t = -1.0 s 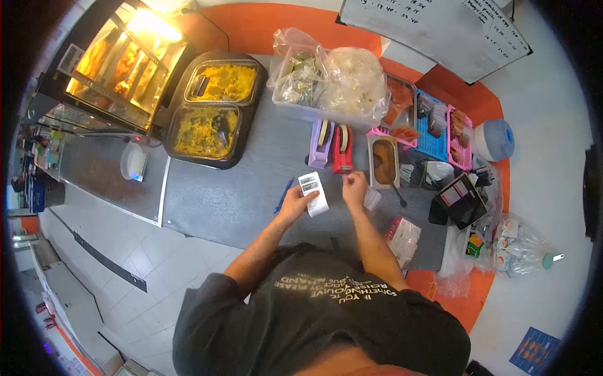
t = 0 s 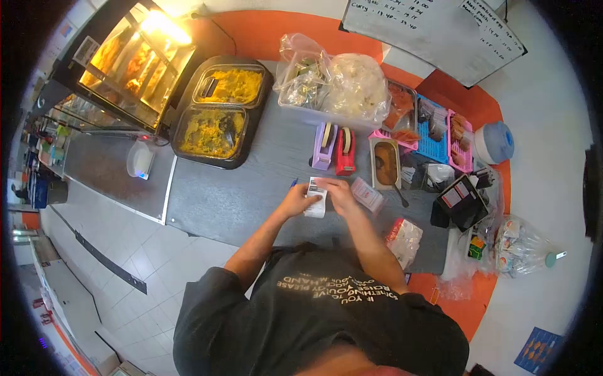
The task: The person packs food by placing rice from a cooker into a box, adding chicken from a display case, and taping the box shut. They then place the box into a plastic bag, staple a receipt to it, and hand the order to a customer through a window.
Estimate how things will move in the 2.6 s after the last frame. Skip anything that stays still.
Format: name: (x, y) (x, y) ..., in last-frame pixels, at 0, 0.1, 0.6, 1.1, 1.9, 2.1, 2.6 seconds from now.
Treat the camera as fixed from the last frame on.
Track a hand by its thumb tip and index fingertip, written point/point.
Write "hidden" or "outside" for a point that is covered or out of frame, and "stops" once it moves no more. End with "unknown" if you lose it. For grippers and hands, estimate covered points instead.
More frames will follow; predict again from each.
white paper receipt: (317, 197) (319, 196) (273, 206) (273, 206) (409, 252) (404, 252) (421, 304)
food box in clear plastic bag: (404, 243) (404, 243) (404, 243) (404, 243) (404, 243) (393, 251) (416, 314)
left hand: (319, 197)/(319, 192) (321, 202)/(321, 199) (263, 198)/(274, 193) (258, 199)/(281, 190) (419, 221)/(416, 216) (407, 226)/(401, 227) (413, 290)/(409, 295)
right hand: (324, 180)/(320, 178) (321, 173)/(318, 171) (347, 162)/(345, 166) (343, 198)/(339, 203) (400, 283)/(394, 283) (394, 271)/(388, 271) (435, 322)/(434, 314)

